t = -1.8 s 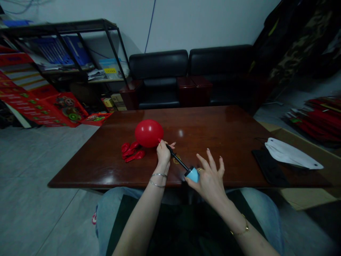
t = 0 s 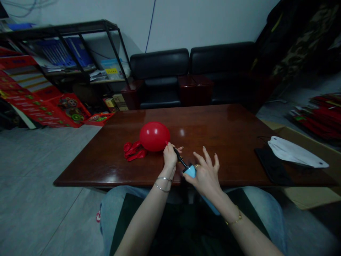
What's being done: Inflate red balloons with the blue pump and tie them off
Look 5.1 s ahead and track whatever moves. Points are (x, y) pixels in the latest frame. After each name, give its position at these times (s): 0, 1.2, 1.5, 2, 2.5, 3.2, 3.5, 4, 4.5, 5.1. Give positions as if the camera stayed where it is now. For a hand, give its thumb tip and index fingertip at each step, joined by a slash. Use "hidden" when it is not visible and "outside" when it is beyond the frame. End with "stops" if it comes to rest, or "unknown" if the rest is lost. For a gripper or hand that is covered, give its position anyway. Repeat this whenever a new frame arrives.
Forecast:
inflated red balloon: (155, 137) (169, 129) (157, 137) (150, 132) (160, 135) (156, 137) (167, 126) (152, 125) (169, 128) (172, 130)
blue hand pump: (196, 181) (194, 179) (195, 180) (201, 186) (195, 181) (198, 184) (195, 181) (199, 187) (194, 180) (180, 195)
left hand: (169, 140)/(173, 146) (173, 141)/(177, 148) (171, 140)/(175, 145) (164, 138)/(169, 142) (172, 142)/(177, 149) (169, 140)/(173, 146) (173, 142)/(177, 148) (162, 136)/(166, 141) (173, 141)/(178, 148) (180, 146)/(181, 155)
right hand: (186, 171)/(190, 170) (183, 165)/(187, 166) (184, 168)/(189, 168) (190, 179)/(195, 177) (183, 168)/(188, 168) (186, 173)/(191, 172) (183, 168)/(188, 168) (189, 180)/(195, 177) (182, 167)/(186, 167) (188, 152)/(181, 143)

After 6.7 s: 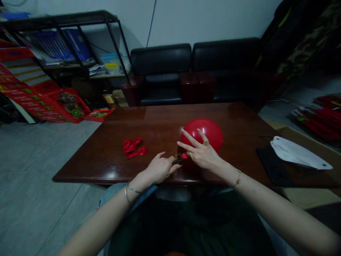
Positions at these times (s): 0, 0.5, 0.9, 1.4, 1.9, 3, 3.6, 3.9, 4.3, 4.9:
inflated red balloon: (202, 137) (204, 137) (204, 141) (203, 140) (207, 140) (210, 141) (210, 141) (211, 141) (217, 142) (215, 141)
blue hand pump: (149, 190) (144, 169) (144, 165) (143, 162) (144, 155) stops
left hand: (180, 166)/(174, 166) (162, 136)/(156, 141) (165, 134)/(163, 136) (166, 139)/(161, 133) (153, 152)/(155, 142) (188, 151)/(188, 155) (191, 157)/(194, 157) (191, 151)/(193, 157) (197, 151)/(197, 149) (193, 151)/(193, 152)
right hand: (187, 152)/(187, 154) (187, 151)/(189, 153) (188, 152)/(187, 154) (186, 151)/(187, 154) (190, 150)/(190, 152) (193, 156)/(192, 155) (197, 156)/(197, 158) (196, 154)/(195, 153) (197, 150)/(196, 149) (198, 151)/(197, 152)

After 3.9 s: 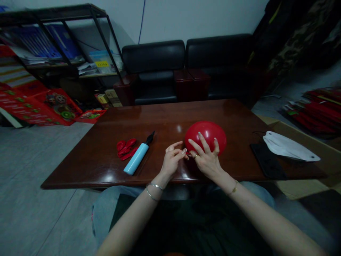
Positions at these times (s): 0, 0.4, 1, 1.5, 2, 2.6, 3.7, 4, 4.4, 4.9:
inflated red balloon: (206, 139) (212, 140) (210, 139) (206, 138) (210, 133) (211, 138) stops
left hand: (185, 150)/(188, 156) (191, 150)/(192, 147) (188, 150)/(188, 150) (191, 155)/(189, 158) (176, 145)/(175, 146) (175, 150)/(173, 151) (172, 147)/(171, 149) (170, 143)/(170, 145) (169, 143)/(170, 144) (168, 144)/(167, 145)
right hand: (191, 153)/(190, 152) (192, 149)/(191, 148) (193, 150)/(192, 151) (193, 152)/(191, 151) (196, 150)/(191, 149) stops

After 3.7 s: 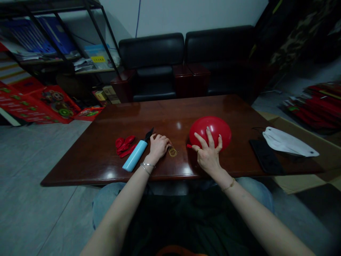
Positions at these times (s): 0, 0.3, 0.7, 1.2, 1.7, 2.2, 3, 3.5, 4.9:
left hand: (170, 144)/(170, 146) (169, 140)/(169, 142) (167, 140)/(168, 141) (167, 142)/(166, 142) (165, 142)/(166, 144) (166, 141)/(166, 142) (168, 147)/(169, 148) (177, 144)/(177, 145) (183, 147)/(187, 145)

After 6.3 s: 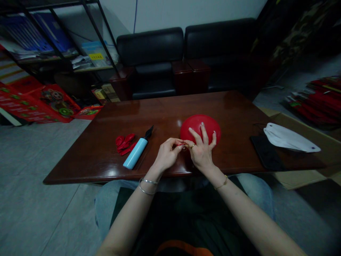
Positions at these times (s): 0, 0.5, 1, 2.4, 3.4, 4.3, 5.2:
inflated red balloon: (201, 133) (202, 132) (201, 132) (205, 134) (196, 140) (194, 137) (196, 139)
left hand: (182, 146)/(183, 148) (183, 147)/(181, 148) (182, 145)/(180, 147) (192, 148)/(195, 144) (180, 157)/(180, 162) (186, 149)/(186, 146) (187, 154)/(185, 154)
right hand: (187, 144)/(184, 141) (188, 146)/(180, 144) (192, 147)/(192, 155) (192, 144)/(190, 147) (196, 147)/(191, 150) (186, 145)/(182, 147) (188, 145)/(185, 149)

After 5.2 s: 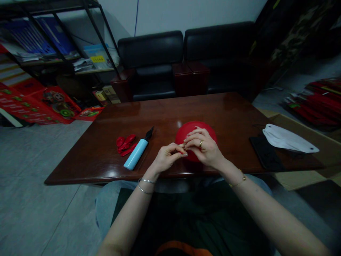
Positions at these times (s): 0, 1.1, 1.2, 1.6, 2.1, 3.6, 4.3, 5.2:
inflated red balloon: (196, 140) (198, 134) (199, 136) (193, 130) (191, 135) (181, 140) stops
left hand: (187, 154)/(185, 155) (188, 142)/(186, 144) (190, 144)/(188, 145) (191, 146)/(189, 146) (187, 146)/(190, 145) (186, 153)/(188, 155) (182, 153)/(179, 153) (186, 146)/(187, 143)
right hand: (188, 146)/(185, 149) (194, 136)/(192, 125) (195, 135)/(196, 124) (188, 146)/(185, 139) (191, 144)/(189, 147) (186, 154)/(185, 156) (191, 149)/(189, 148) (188, 151)/(183, 142)

